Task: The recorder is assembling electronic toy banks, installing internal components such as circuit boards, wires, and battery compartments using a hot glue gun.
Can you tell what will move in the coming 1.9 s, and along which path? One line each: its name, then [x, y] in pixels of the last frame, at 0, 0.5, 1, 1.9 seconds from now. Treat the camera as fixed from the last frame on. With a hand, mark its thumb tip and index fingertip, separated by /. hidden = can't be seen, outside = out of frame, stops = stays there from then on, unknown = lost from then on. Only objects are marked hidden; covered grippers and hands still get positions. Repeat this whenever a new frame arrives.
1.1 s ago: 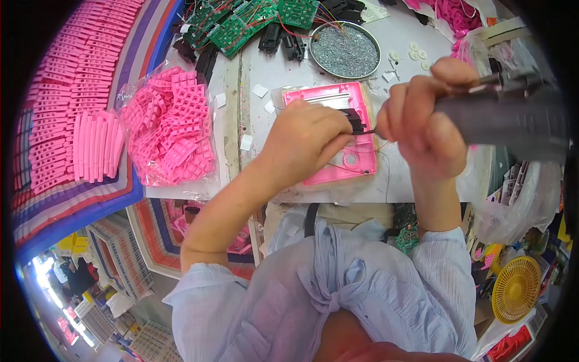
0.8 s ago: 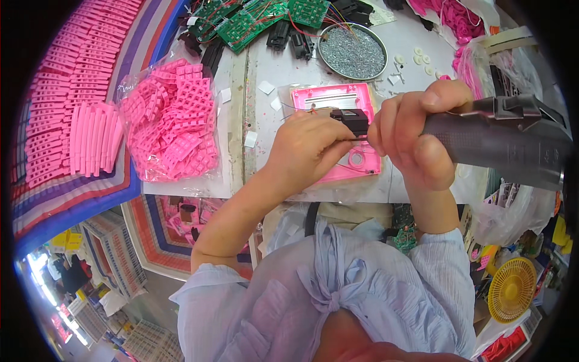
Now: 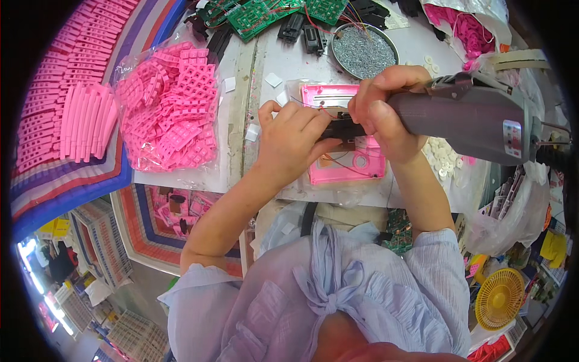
gray electric screwdriver: [452, 118] [433, 113] [460, 97] [497, 74]
black battery compartment: [342, 129] [338, 132] [344, 94] [344, 98]
left hand: [334, 145]/[332, 118] [335, 142]/[330, 121] [332, 125]/[312, 83] [332, 136]/[322, 90]
right hand: [367, 107]/[374, 81] [340, 115]/[348, 89] [357, 92]/[355, 91] [358, 111]/[355, 87]

